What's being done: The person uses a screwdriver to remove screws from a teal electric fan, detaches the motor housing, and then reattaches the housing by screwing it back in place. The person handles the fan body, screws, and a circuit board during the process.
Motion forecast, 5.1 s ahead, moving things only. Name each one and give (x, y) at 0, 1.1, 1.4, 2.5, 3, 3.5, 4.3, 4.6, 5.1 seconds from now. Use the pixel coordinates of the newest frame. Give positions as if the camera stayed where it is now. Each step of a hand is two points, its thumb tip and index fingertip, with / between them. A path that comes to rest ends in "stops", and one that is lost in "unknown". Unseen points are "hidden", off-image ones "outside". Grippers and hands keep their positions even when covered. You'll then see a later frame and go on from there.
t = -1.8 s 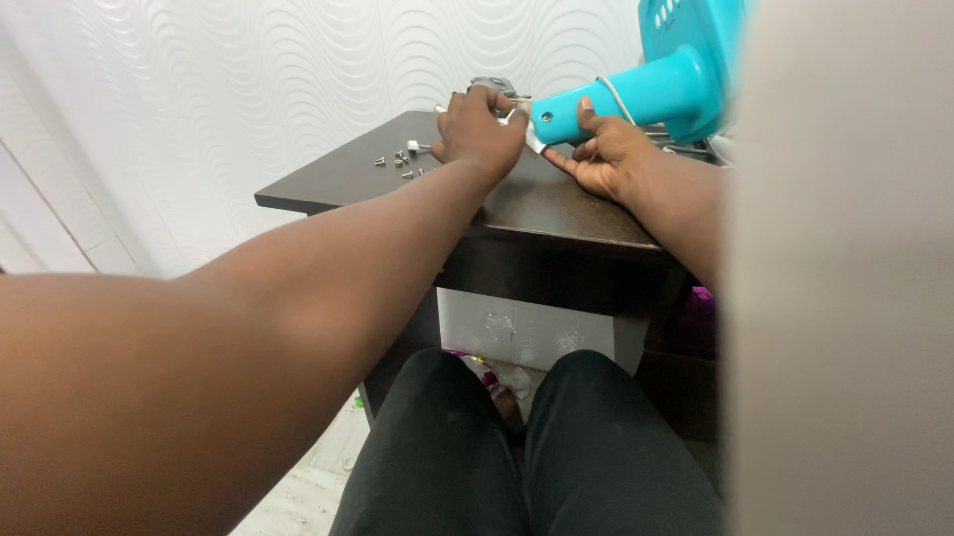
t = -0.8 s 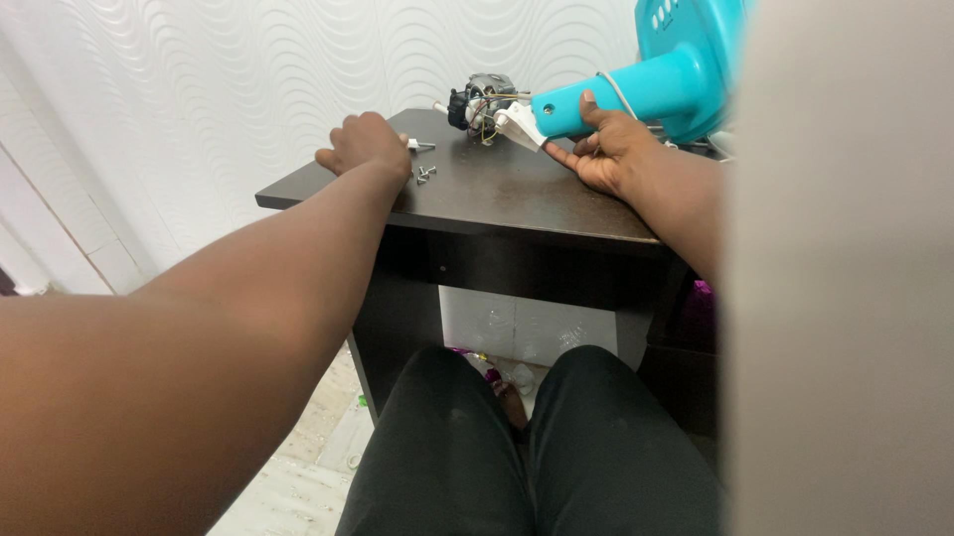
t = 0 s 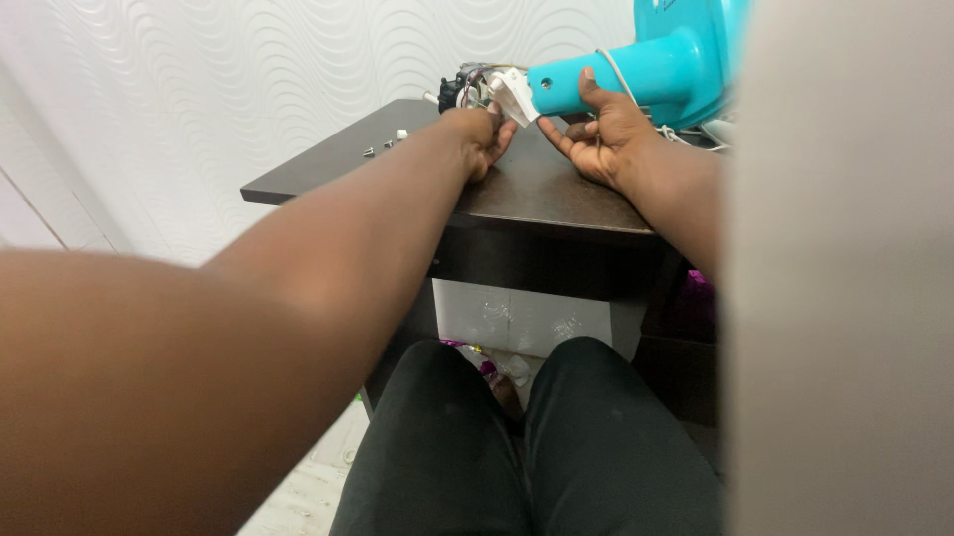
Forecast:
teal fan body: (660, 69) (643, 63) (643, 67) (638, 66) (630, 57) (636, 51) (607, 52) (617, 55) (604, 53)
yellow screwdriver: hidden hidden hidden hidden (593, 160) (588, 83) (568, 94) (570, 100) (561, 99)
silver screw: (546, 83) (546, 83) (546, 83) (546, 83) (546, 83) (546, 83) (499, 105) (505, 112) (497, 99)
left hand: (497, 106)/(506, 110) (498, 104)/(510, 110) (479, 94)/(509, 96) (515, 87)/(526, 103) (514, 99)/(517, 112) (515, 109)/(517, 111) (509, 116)/(502, 114) (510, 123)/(504, 117) (505, 115)/(498, 111)
right hand: (584, 66)/(576, 90) (575, 62)/(559, 86) (575, 63)/(561, 89) (581, 70)/(565, 102) (626, 62)/(602, 93) (571, 62)/(599, 69) (553, 97)/(558, 93) (555, 93)/(561, 98) (548, 91)/(559, 100)

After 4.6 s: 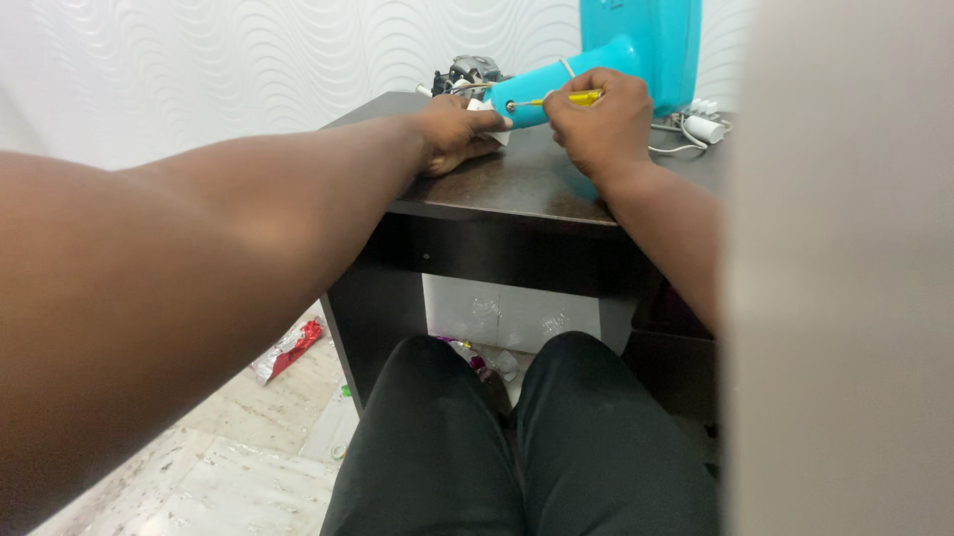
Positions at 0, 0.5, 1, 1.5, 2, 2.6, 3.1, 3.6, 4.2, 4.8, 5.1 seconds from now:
yellow screwdriver: (566, 100) (558, 98) (560, 100) (554, 91) (553, 94) stops
right hand: (552, 92)/(558, 98) (545, 90)/(556, 99) (551, 97)/(575, 78) (553, 82)/(570, 73) (555, 68)/(580, 67) (540, 85)/(565, 80) (541, 75)/(575, 76) (530, 93)/(565, 88) (546, 80)/(576, 121) (538, 84)/(561, 89) (539, 90)/(563, 72)

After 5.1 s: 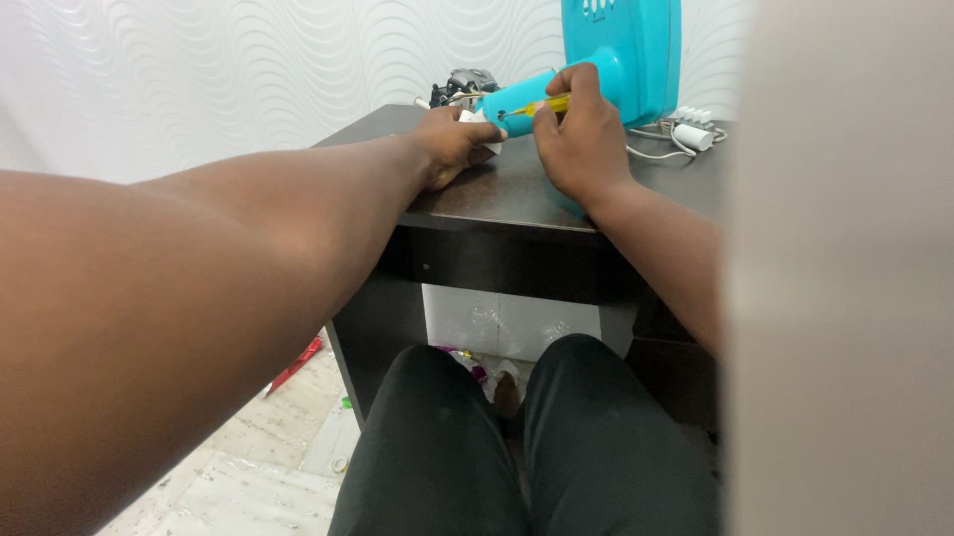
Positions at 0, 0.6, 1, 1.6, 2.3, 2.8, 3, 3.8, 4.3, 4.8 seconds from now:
right hand: (536, 99)/(559, 81) (539, 105)/(560, 86) (545, 98)/(568, 82) (540, 90)/(563, 83) (546, 90)/(574, 127) (555, 88)/(570, 130) (557, 83)/(572, 69) (556, 81)/(574, 84) (559, 87)/(580, 81) (542, 83)/(573, 90)

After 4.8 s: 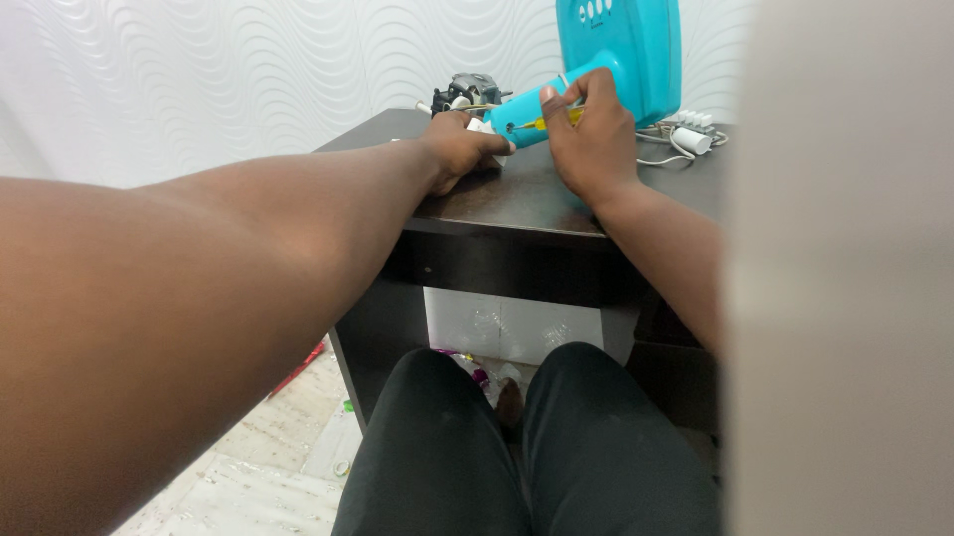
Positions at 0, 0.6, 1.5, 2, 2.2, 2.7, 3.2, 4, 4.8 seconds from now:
left hand: (509, 147)/(495, 131) (511, 139)/(499, 135) (500, 120)/(502, 125) (496, 107)/(498, 110) stops
right hand: (543, 87)/(574, 94) (540, 94)/(567, 126) (553, 98)/(570, 130) (542, 98)/(561, 97) (542, 104)/(559, 97) (542, 104)/(567, 126) (537, 109)/(560, 109) (543, 102)/(561, 106) (540, 99)/(570, 91)

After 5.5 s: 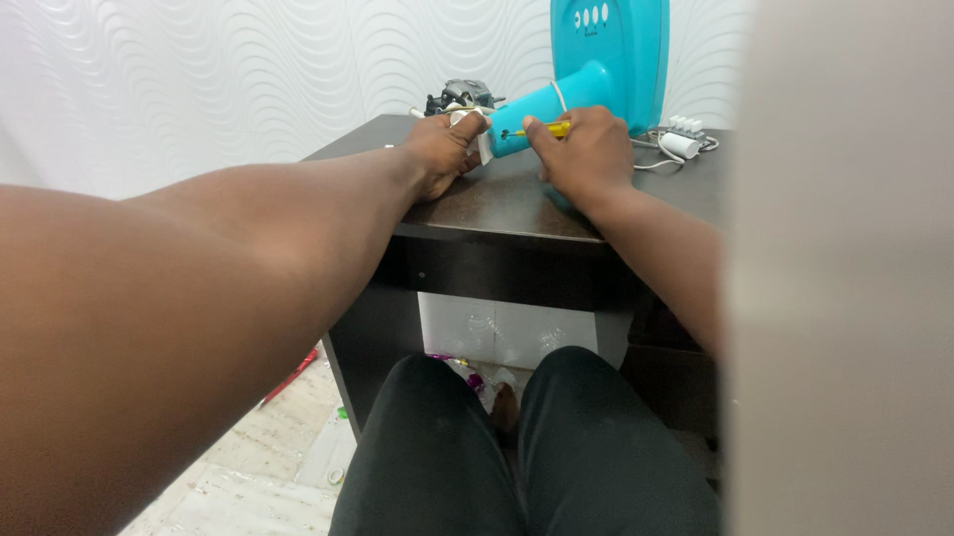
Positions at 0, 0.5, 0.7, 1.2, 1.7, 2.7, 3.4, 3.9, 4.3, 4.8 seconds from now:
teal fan body: (593, 79) (593, 77) (589, 77) (592, 82) (593, 82) (601, 84) (588, 82) (592, 84) (608, 86) (612, 82)
yellow screwdriver: (549, 130) (549, 121) (548, 121) (550, 131) (553, 123) (558, 131) (547, 136) (559, 130) (571, 127) (580, 123)
left hand: (488, 118)/(490, 124) (485, 113)/(487, 121) (485, 112)/(487, 122) (488, 120)/(491, 125) (497, 145)/(490, 130) (494, 151)/(489, 134) (493, 145)/(492, 130) (492, 148)/(488, 129) (490, 150)/(445, 114) (490, 153)/(467, 117)
right hand: (524, 123)/(547, 152) (547, 106)/(565, 103) (532, 114)/(554, 116) (545, 110)/(561, 142) (548, 119)/(566, 112) (566, 97)/(562, 129) (525, 137)/(542, 132) (548, 120)/(555, 134) (577, 122)/(582, 124) (577, 124)/(578, 114)

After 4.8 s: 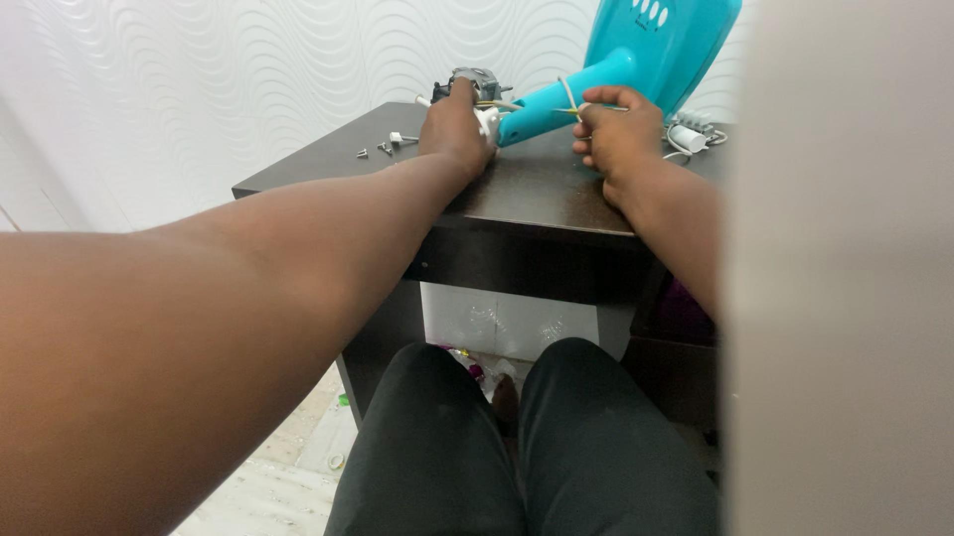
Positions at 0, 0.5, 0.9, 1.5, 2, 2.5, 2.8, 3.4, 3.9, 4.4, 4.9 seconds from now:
teal fan body: (620, 67) (614, 67) (643, 79) (649, 72) (641, 71) (649, 76) (646, 75) (644, 73) (652, 73) (657, 78) (654, 70)
yellow screwdriver: (586, 109) (608, 107) (619, 107) (634, 80) (664, 59) (638, 96) (622, 131) stops
left hand: (493, 139)/(469, 101) (503, 139)/(470, 101) (507, 157)/(483, 123) (506, 142)/(482, 118) (508, 142)/(489, 120) (498, 139)/(484, 114) (501, 140)/(490, 117) (508, 146)/(489, 122) (509, 145)/(490, 118) (494, 106)/(464, 100) (396, 144)/(390, 135)
right hand: (583, 110)/(584, 100) (586, 110)/(583, 108) (590, 114)/(588, 113) (609, 69)/(616, 102) (647, 54)/(661, 70) (604, 99)/(624, 112) (601, 78)/(603, 98) (606, 141)/(587, 93) (612, 72)/(605, 105) (629, 72)/(615, 108) (602, 69)/(605, 98)

